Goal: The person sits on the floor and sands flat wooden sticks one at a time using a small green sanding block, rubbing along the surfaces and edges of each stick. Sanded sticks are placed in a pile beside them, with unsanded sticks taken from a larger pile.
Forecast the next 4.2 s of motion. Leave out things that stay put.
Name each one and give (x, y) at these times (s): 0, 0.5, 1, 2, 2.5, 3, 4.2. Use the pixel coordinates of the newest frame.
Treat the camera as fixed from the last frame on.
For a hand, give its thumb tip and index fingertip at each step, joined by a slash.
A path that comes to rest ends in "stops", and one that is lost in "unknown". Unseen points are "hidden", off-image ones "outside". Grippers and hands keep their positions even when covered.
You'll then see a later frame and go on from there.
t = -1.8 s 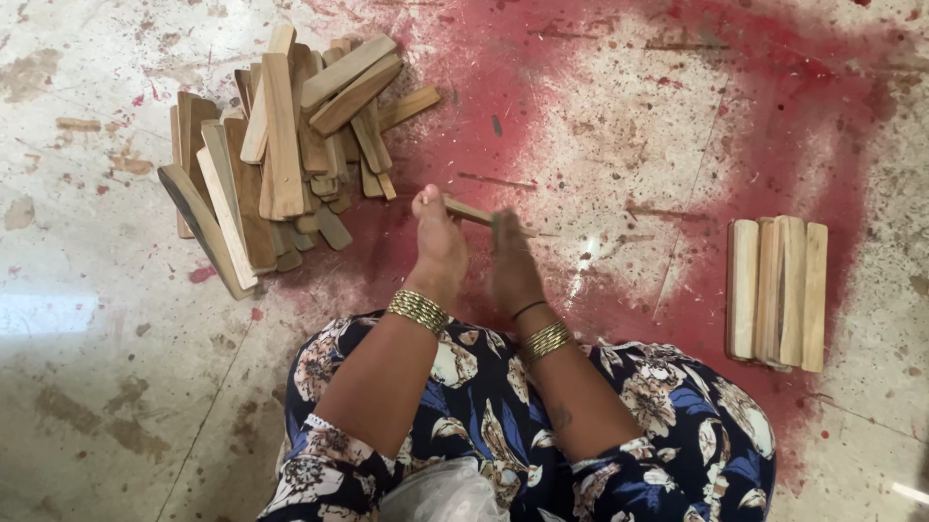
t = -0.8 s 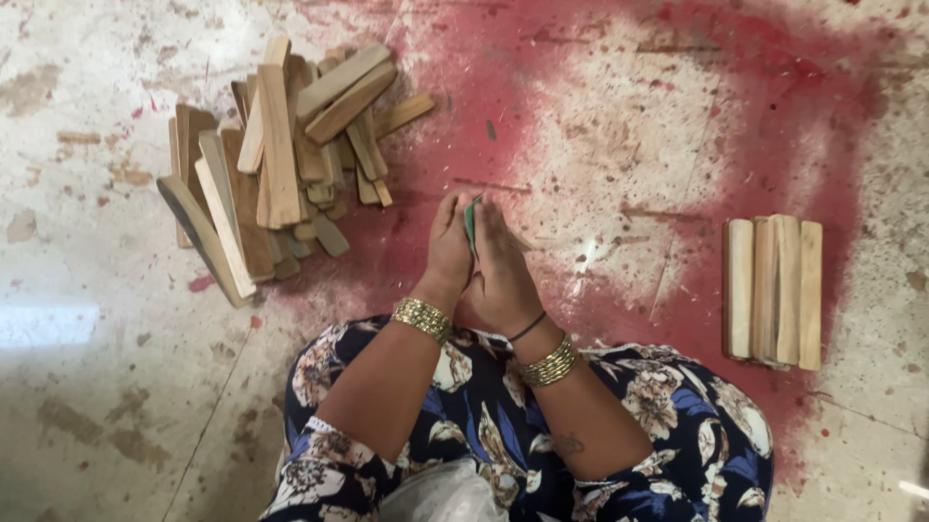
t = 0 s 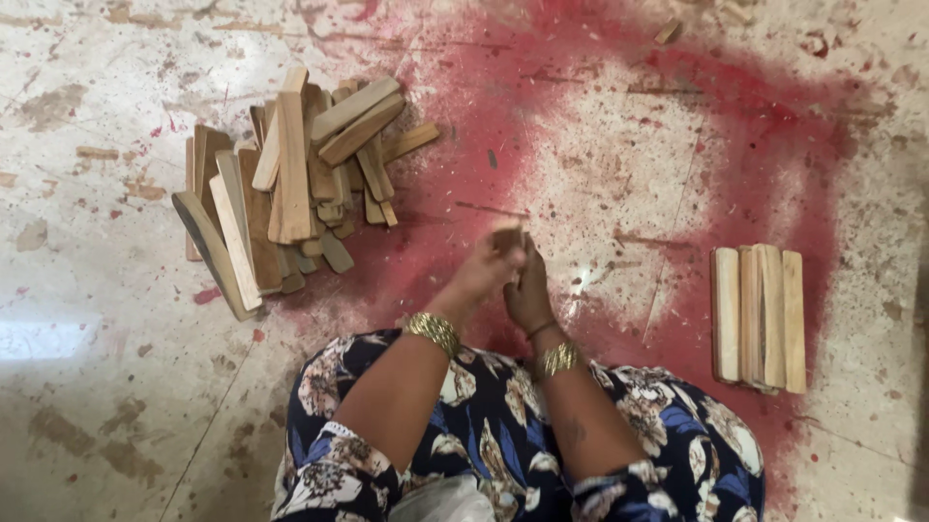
flat light wooden stick: (507, 238) (456, 238) (427, 235) (421, 243) (406, 230) (510, 302) (510, 287)
small green sanding block: (523, 246) (547, 277) (529, 284) (505, 278) (500, 286) (541, 244) (534, 248)
left hand: (523, 254)/(515, 236) (424, 201)/(439, 207) (421, 221)/(449, 227) (424, 234)/(452, 246) (403, 219)/(430, 228) (515, 271)/(526, 290) (529, 282)/(522, 265)
right hand: (500, 259)/(496, 242) (505, 304)/(553, 240) (542, 275)/(539, 249) (520, 277)/(508, 257) (481, 292)/(494, 258) (532, 256)/(524, 245) (543, 267)/(536, 232)

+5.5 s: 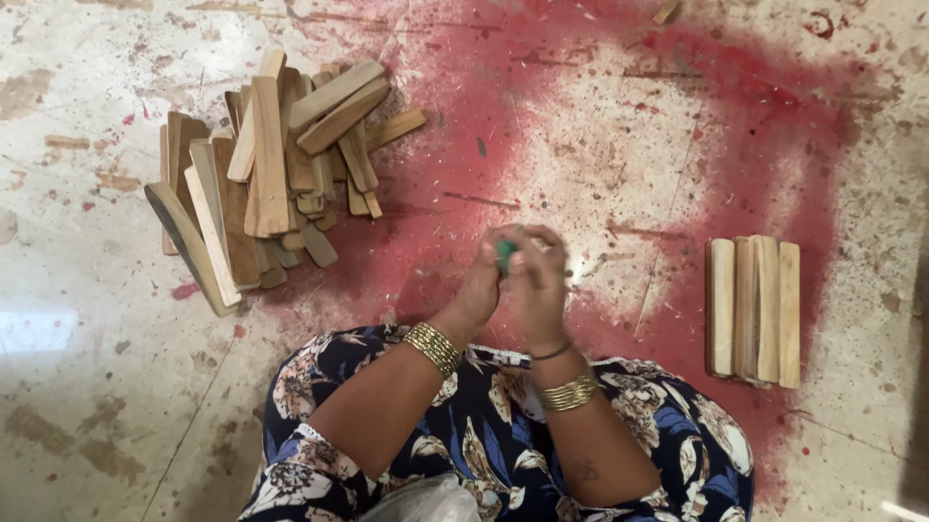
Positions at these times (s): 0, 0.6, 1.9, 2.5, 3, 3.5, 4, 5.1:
flat light wooden stick: hidden (509, 264) (461, 233) (475, 205) (438, 227) (417, 229) (427, 237) (425, 224)
small green sanding block: (505, 255) (517, 261) (498, 271) (518, 304) (509, 280) (496, 276) (505, 284) (494, 283)
left hand: (486, 238)/(522, 227) (521, 294)/(524, 230) (510, 255)/(504, 232) (473, 212)/(496, 216) (455, 228)/(472, 242) (428, 224)/(452, 237) (446, 232)/(463, 244) (438, 225)/(462, 244)
right hand: (539, 246)/(532, 224) (532, 236)/(515, 228) (479, 282)/(511, 235) (500, 300)/(519, 273) (519, 261)/(494, 257) (512, 259)/(492, 248) (512, 257)/(489, 260) (502, 272)/(500, 250)

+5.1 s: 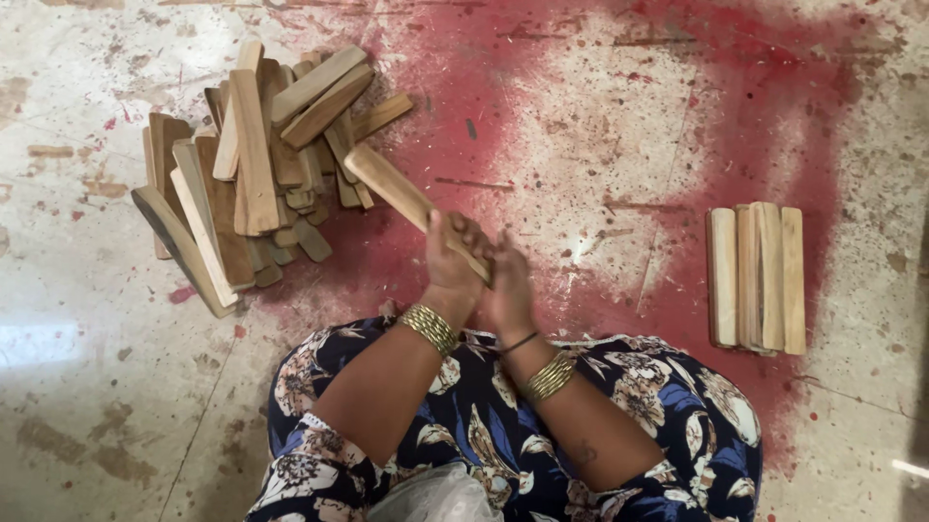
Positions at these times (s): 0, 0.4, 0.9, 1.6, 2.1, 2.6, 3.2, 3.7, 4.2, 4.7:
flat light wooden stick: (420, 212) (409, 216) (378, 206) (406, 222) (409, 211) (398, 215) (385, 208) (389, 214) (380, 199) (414, 220)
small green sanding block: (493, 267) (490, 261) (512, 269) (489, 266) (477, 267) (487, 274) (466, 255) (474, 260) (513, 255) (490, 257)
left hand: (433, 212)/(458, 230) (417, 213)/(445, 227) (372, 194)/(409, 205) (414, 220)/(447, 232) (424, 209)/(447, 228) (394, 201)/(429, 213) (395, 203)/(426, 216) (398, 210)/(429, 226) (359, 192)/(412, 180) (405, 210)/(454, 222)
right hand: (501, 255)/(497, 234) (491, 261)/(483, 236) (522, 263)/(518, 230) (489, 251)/(472, 239) (490, 238)/(476, 250) (509, 247)/(489, 233) (492, 254)/(495, 222) (477, 255)/(476, 234) (522, 250)/(517, 215) (506, 245)/(497, 220)

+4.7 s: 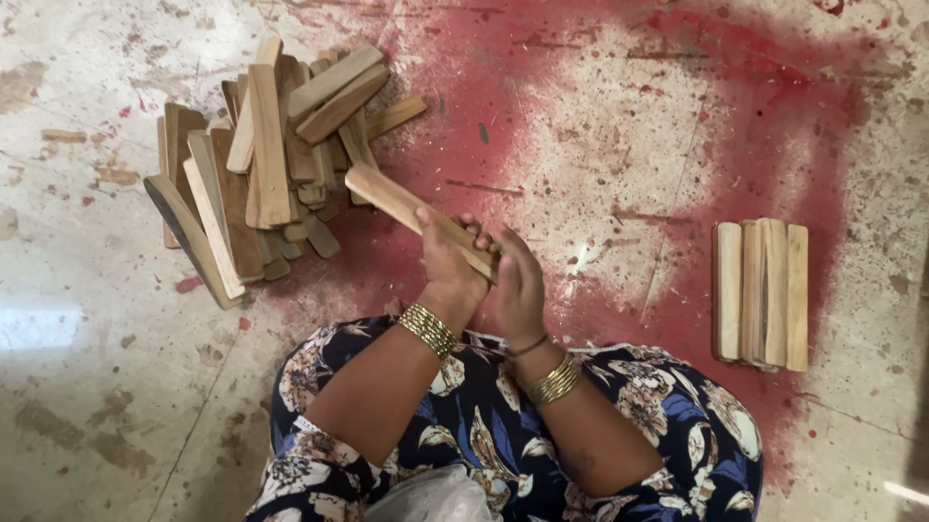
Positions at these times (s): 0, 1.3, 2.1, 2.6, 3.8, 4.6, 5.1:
flat light wooden stick: (422, 220) (435, 187) (478, 198) (494, 203) (498, 245) (479, 223) (499, 237)
small green sanding block: (496, 261) (492, 251) (485, 260) (480, 265) (522, 249) hidden hidden
left hand: (414, 210)/(462, 225) (455, 213)/(463, 183) (471, 214)/(475, 197) (487, 210)/(504, 225) (488, 225)/(479, 239) (497, 216)/(478, 215) (493, 212)/(482, 210)
right hand: (513, 249)/(505, 224) (505, 263)/(500, 235) (479, 264)/(495, 223) (482, 262)/(496, 218) (509, 280)/(506, 230) (513, 257)/(506, 209) (511, 261)/(509, 225)

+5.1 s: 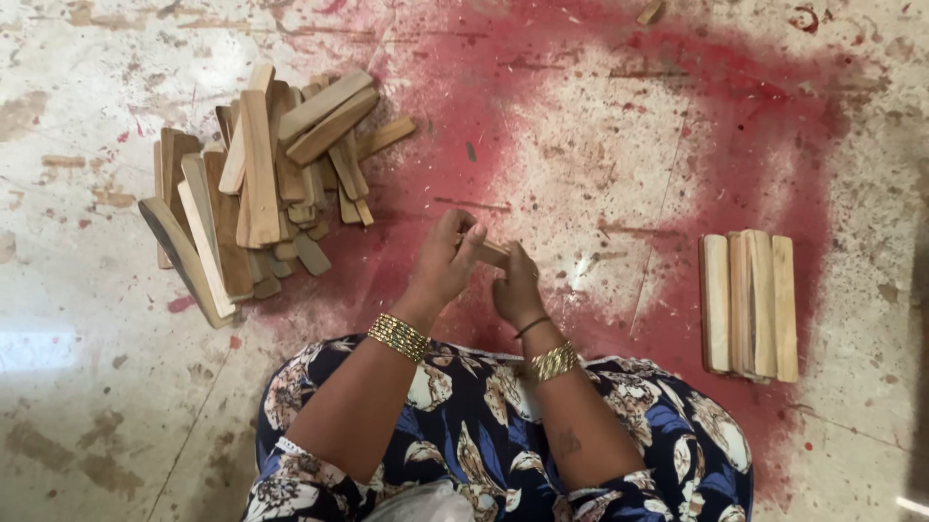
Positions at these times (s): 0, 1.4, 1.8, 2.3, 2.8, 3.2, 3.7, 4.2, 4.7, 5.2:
flat light wooden stick: (488, 252) (463, 240) (480, 244) (467, 238) (456, 234) (441, 234) (418, 236) (499, 264) (656, 304) (713, 298)
small green sanding block: hidden hidden hidden (457, 244) (462, 241) (491, 257) (479, 254) (521, 280) (726, 305) (748, 333)
left hand: (482, 228)/(472, 227) (438, 214)/(454, 207) (441, 215)/(452, 217) (444, 216)/(439, 213) (423, 207)/(438, 213) (393, 195)/(405, 194) (427, 221)/(458, 229) (506, 252)/(519, 263) (628, 311)/(620, 292) (668, 329)/(659, 318)
right hand: (503, 276)/(500, 241) (482, 269)/(474, 231) (463, 279)/(469, 230) (460, 275)/(474, 230) (471, 277)/(472, 227) (485, 272)/(488, 234) (465, 268)/(472, 232) (546, 291)/(540, 261) (744, 299)/(741, 280) (771, 330)/(774, 315)

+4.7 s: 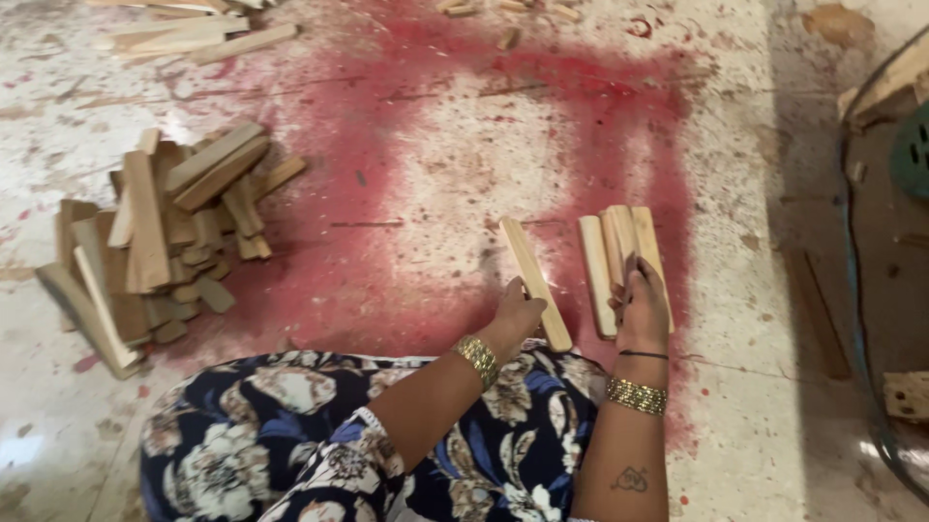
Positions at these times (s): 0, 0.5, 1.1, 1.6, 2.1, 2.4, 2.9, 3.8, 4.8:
flat light wooden stick: (536, 284) (597, 273) stops
small green sanding block: (627, 281) (654, 304) (647, 274) (439, 299) (354, 296) (326, 299) (407, 289) (410, 280) (389, 271)
flat tan wooden stick: (147, 220) (147, 220) (147, 220) (147, 220) (153, 214) (141, 212) (190, 249) (351, 270) (346, 265)
left hand: (543, 303)/(536, 288) (588, 315)/(582, 308) (560, 298)/(556, 286) (414, 275)/(413, 261) (242, 269)/(205, 270) (236, 273)/(198, 251) (268, 237)/(265, 221) (354, 255)/(356, 240) (360, 249)/(377, 246)
right hand: (639, 273)/(637, 257) (670, 297)/(673, 284) (638, 277)/(645, 258) (436, 311)/(438, 281) (353, 307)/(349, 293) (324, 310)/(322, 296) (412, 297)/(409, 281) (423, 309)/(413, 264) (411, 302)/(379, 267)

